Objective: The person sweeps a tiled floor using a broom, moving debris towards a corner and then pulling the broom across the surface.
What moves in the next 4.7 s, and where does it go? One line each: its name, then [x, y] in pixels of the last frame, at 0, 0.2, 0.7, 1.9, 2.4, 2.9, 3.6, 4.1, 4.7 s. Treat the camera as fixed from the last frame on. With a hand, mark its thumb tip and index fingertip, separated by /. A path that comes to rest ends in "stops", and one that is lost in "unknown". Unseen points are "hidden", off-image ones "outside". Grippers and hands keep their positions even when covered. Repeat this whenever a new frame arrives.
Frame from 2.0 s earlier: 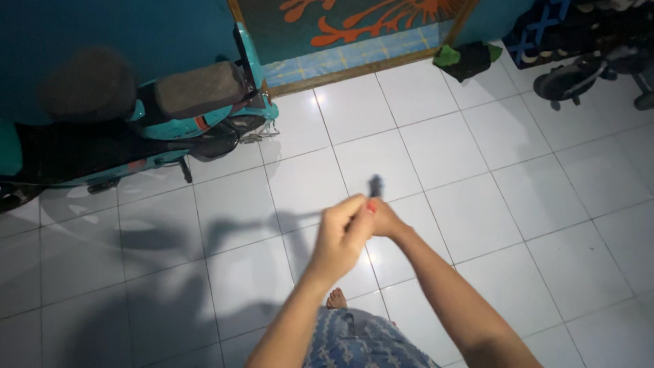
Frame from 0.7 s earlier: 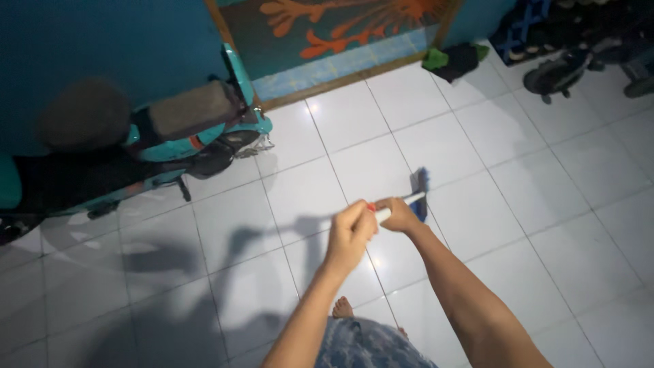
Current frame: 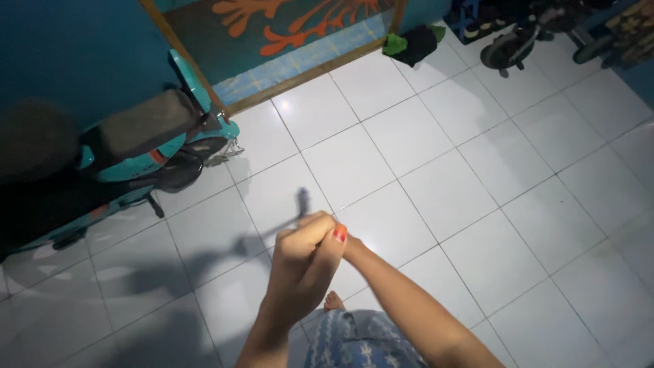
broom with white handle and blue head: [305, 209] [359, 199] [376, 175] [407, 72] [409, 102] [350, 48] [355, 89] [263, 60] [330, 87]
left hand: [339, 231]/[327, 256] [383, 210]/[385, 225] [372, 162]/[377, 177] [469, 49]/[456, 78] [405, 68]/[399, 88] [383, 5]/[360, 31] [354, 59]/[350, 74] [308, 12]/[297, 29] [359, 55]/[346, 72]
right hand: [300, 233]/[302, 235] [353, 217]/[359, 221] [342, 206]/[343, 203] [371, 118]/[377, 121] [375, 142]/[378, 140] [331, 100]/[332, 99] [344, 133]/[347, 133] [267, 100]/[277, 101] [333, 122]/[344, 123]

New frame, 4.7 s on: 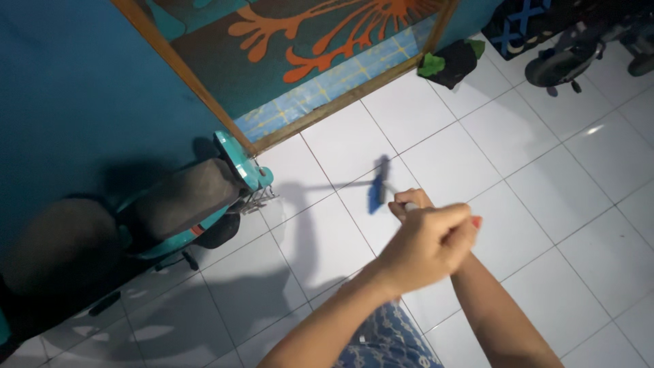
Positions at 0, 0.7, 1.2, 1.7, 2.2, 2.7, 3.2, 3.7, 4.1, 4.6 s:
broom with white handle and blue head: [396, 197] [329, 127] [429, 119] [424, 83] [441, 91] [471, 79] [376, 72] [450, 88] [441, 1] [446, 58]
left hand: [473, 226]/[452, 243] [423, 128]/[413, 143] [476, 103]/[463, 123] [510, 75]/[482, 99] [500, 78]/[470, 96] [488, 20]/[468, 46] [456, 65]/[438, 77] [466, 19]/[450, 40] outside [456, 6]/[436, 22]
right hand: [388, 211]/[400, 210] [320, 153]/[324, 147] [408, 163]/[412, 166] [396, 123]/[403, 128] [407, 140]/[406, 136] [409, 119]/[412, 119] [364, 99]/[364, 99] [412, 118]/[417, 122] [389, 48]/[389, 51] [400, 93]/[407, 91]

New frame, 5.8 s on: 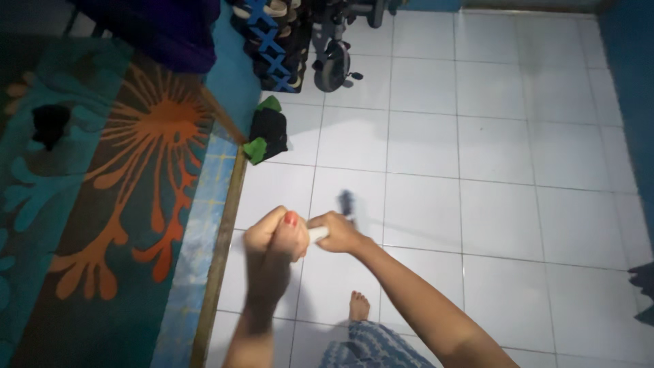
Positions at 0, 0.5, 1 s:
broom with white handle and blue head: [329, 228] [335, 210] [359, 201]
left hand: [287, 220]/[289, 251] [287, 199]/[284, 237] [343, 187]/[333, 213]
right hand: [319, 239]/[314, 237] [307, 223]/[315, 226] [330, 223]/[333, 219]

